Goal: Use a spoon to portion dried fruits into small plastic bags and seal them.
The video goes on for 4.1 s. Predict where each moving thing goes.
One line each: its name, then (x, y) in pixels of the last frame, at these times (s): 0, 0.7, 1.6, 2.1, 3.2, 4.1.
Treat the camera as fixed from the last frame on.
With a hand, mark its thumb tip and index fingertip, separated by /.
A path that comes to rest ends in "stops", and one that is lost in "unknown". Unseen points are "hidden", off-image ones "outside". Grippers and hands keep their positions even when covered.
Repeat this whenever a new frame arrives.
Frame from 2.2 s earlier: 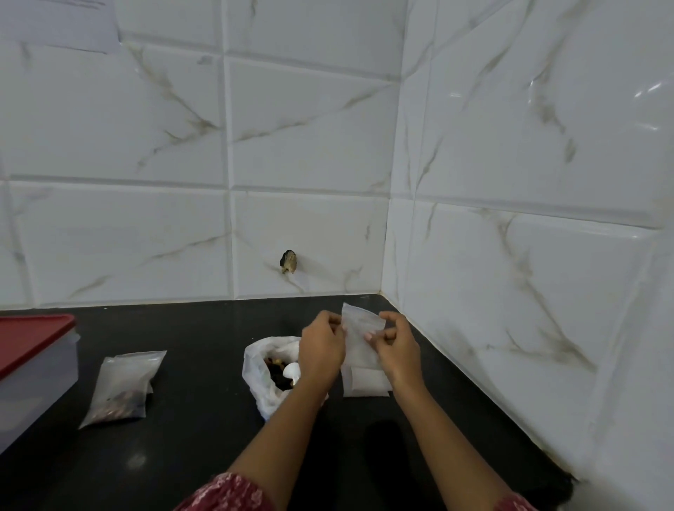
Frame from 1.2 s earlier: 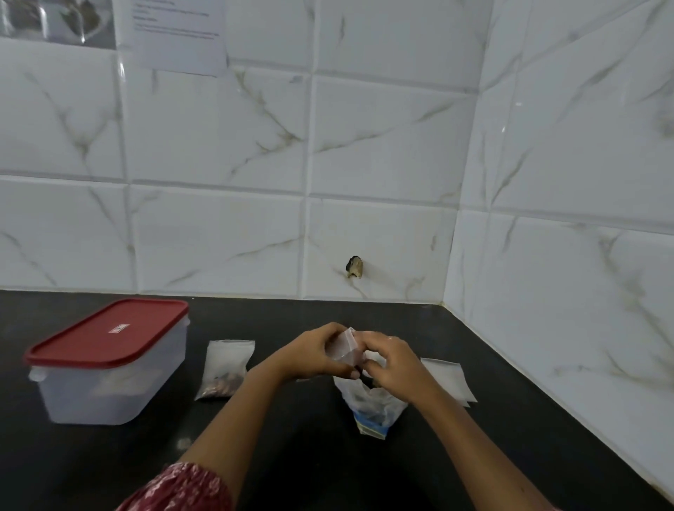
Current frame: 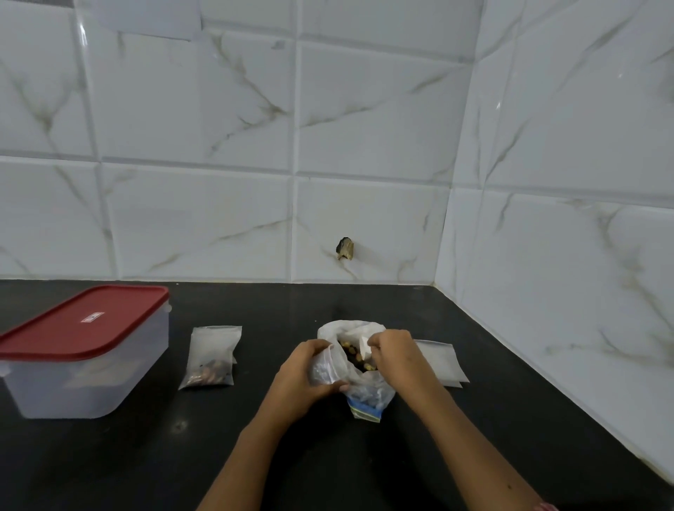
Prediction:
small clear zip bag: (326, 369) (329, 372) (336, 374) (333, 373) (327, 363) (312, 357)
white plastic spoon: (364, 348) (367, 358) (377, 360) (372, 362) (378, 348) (327, 350)
left hand: (351, 384)/(333, 339) (353, 387)/(335, 345) (357, 389)/(341, 346) (355, 389)/(339, 344) (356, 380)/(336, 344) (344, 365)/(329, 340)
right hand: (375, 345)/(371, 347) (381, 355)/(372, 346) (392, 358)/(385, 364) (389, 359)/(381, 364) (404, 350)/(386, 349) (340, 366)/(338, 361)

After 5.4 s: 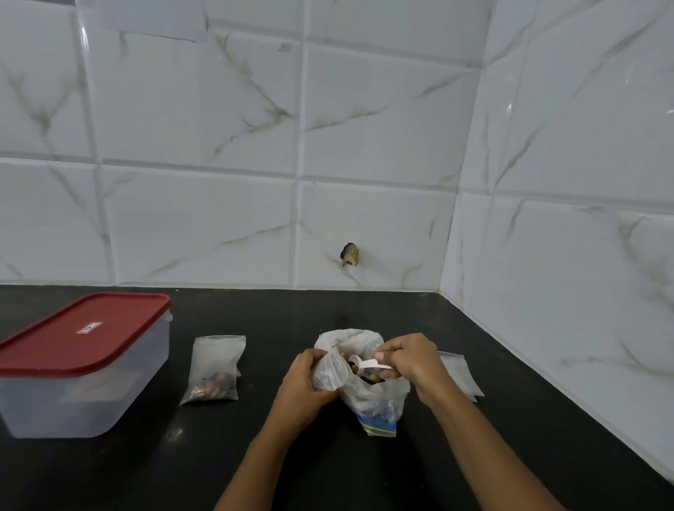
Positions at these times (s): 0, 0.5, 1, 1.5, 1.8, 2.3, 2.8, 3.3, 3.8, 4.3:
white plastic spoon: (368, 365) (374, 366) (379, 361) (359, 351) (340, 355) (371, 351) (356, 352) (359, 356) (362, 363) (373, 366)
left hand: (344, 381)/(334, 354) (352, 377)/(333, 349) (352, 379)/(330, 345) (357, 378)/(336, 350) (351, 375)/(335, 351) (343, 367)/(325, 343) (337, 371)/(329, 346) (341, 368)/(331, 351) (344, 372)/(332, 350) (345, 376)/(335, 348)
right hand: (378, 357)/(372, 354) (392, 364)/(384, 365) (402, 363)/(391, 363) (383, 347)/(374, 342) (367, 349)/(354, 344) (389, 345)/(380, 341) (373, 348)/(359, 349) (374, 351)/(360, 351) (372, 351)/(365, 354) (391, 372)/(386, 368)

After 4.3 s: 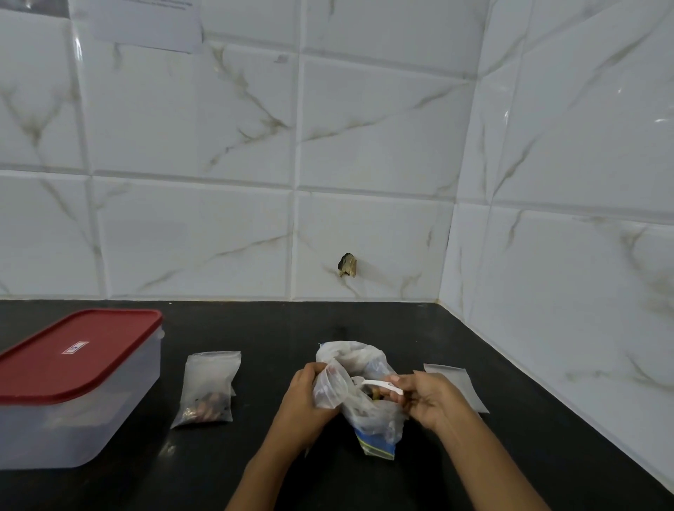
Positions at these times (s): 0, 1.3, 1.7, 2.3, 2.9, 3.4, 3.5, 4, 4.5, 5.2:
small clear zip bag: (330, 388) (320, 384) (321, 384) (321, 381) (335, 382) (292, 408) (284, 414) (281, 420) (282, 419) (261, 410)
white plastic spoon: (374, 384) (335, 372) (336, 372) (376, 368) (375, 379) (374, 388) stops
left hand: (346, 394)/(335, 364) (350, 389)/(333, 369) (351, 390)/(331, 361) (350, 388)/(329, 362) (362, 385)/(336, 362) (287, 386)/(282, 375) (264, 384)/(269, 384) (260, 385)/(270, 389) (263, 387)/(270, 390) (226, 384)/(239, 386)
right hand: (393, 389)/(387, 386) (361, 368)/(345, 364) (377, 377)/(349, 379) (395, 368)/(389, 361) (359, 370)/(353, 355) (310, 381)/(306, 373) (305, 382)/(307, 364) (293, 388)/(302, 370) (294, 391)/(295, 400) (278, 379)/(271, 386)

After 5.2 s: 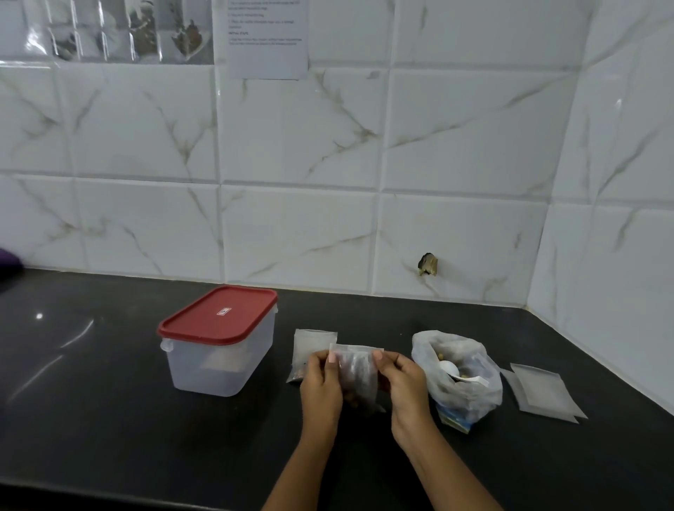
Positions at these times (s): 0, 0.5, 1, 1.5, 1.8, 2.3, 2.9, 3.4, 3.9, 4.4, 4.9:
small clear zip bag: (357, 377) (313, 359) (310, 360) (305, 368) stops
small clear zip bag: (547, 391) (547, 391) (547, 391) (547, 391) (547, 391) (554, 379) (554, 375) (510, 344) (447, 337) (439, 350) (429, 362)
left hand: (332, 350)/(341, 354) (290, 338)/(294, 338) (289, 344)/(281, 335) (344, 328)/(333, 301) (444, 328)/(440, 301) (553, 389)/(532, 356) (530, 370)/(524, 342) (490, 323)/(498, 318) (460, 362)/(458, 324) (464, 375)/(445, 345) (453, 384)/(428, 352)
right hand: (373, 353)/(366, 358) (324, 352)/(332, 333) (323, 353)/(328, 334) (382, 333)/(379, 313) (480, 334)/(474, 315) (568, 387)/(555, 366) (576, 394)/(580, 355) (517, 339)/(521, 331) (458, 356)/(456, 349) (481, 347)/(461, 341) (485, 357)/(476, 358)

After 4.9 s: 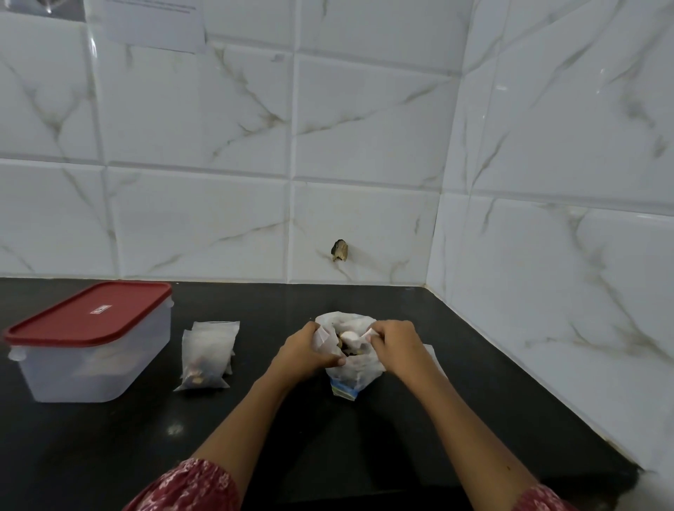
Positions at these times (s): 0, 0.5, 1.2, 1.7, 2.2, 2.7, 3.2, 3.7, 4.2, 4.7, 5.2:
small clear zip bag: (325, 341) (328, 347) (333, 357) (332, 358) (331, 360) (331, 335) (325, 330) (323, 331) (318, 338) stops
white plastic spoon: (357, 338) (367, 333) (369, 345) (378, 353) (376, 354) (375, 325) (350, 327) (345, 320) (363, 337) (348, 337) (352, 339)
left hand: (346, 359)/(327, 332) (347, 365)/(334, 343) (351, 369)/(332, 337) (349, 372)/(330, 337) (350, 375)/(334, 344) (356, 348)/(335, 329) (353, 340)/(334, 319) (352, 336)/(331, 319) (328, 350)/(318, 325) (325, 356)/(318, 332) (327, 358)/(324, 326)
right hand: (373, 331)/(367, 333) (373, 329)/(378, 340) (392, 337)/(375, 341) (399, 357)/(391, 352) (397, 365)/(391, 358) (398, 332)/(387, 326) (371, 323)/(355, 320) (375, 329)/(355, 318) (368, 330)/(361, 326) (354, 332)/(343, 334) (365, 336)/(351, 335)

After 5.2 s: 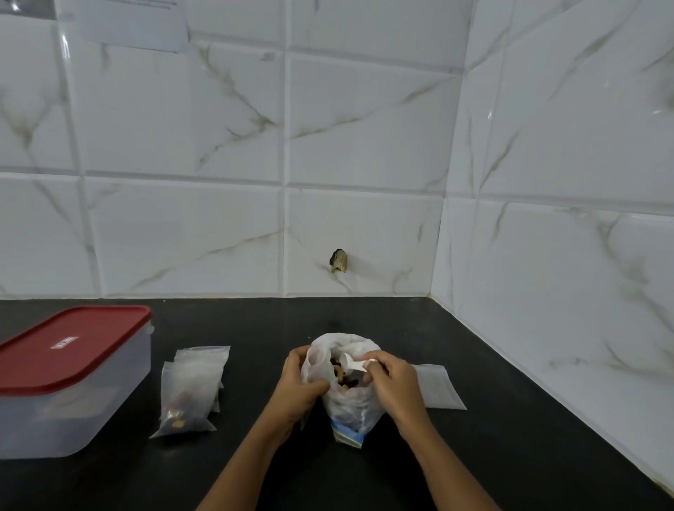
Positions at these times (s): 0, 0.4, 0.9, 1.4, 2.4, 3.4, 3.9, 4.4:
white plastic spoon: (356, 365) (353, 366) (362, 362) (369, 345) (339, 346) (354, 372) stops
left hand: (328, 388)/(324, 351) (333, 381)/(327, 345) (336, 371)/(328, 346) (356, 374)/(327, 341) (340, 366)/(323, 341) (328, 375)/(318, 343) (338, 369)/(321, 340) (330, 369)/(317, 343)
right hand: (371, 361)/(355, 360) (367, 362)/(351, 361) (386, 365)/(371, 362) (394, 354)/(381, 347) (374, 355)/(357, 344) (372, 365)/(359, 366) (371, 369)/(358, 370) (374, 375)/(363, 373)

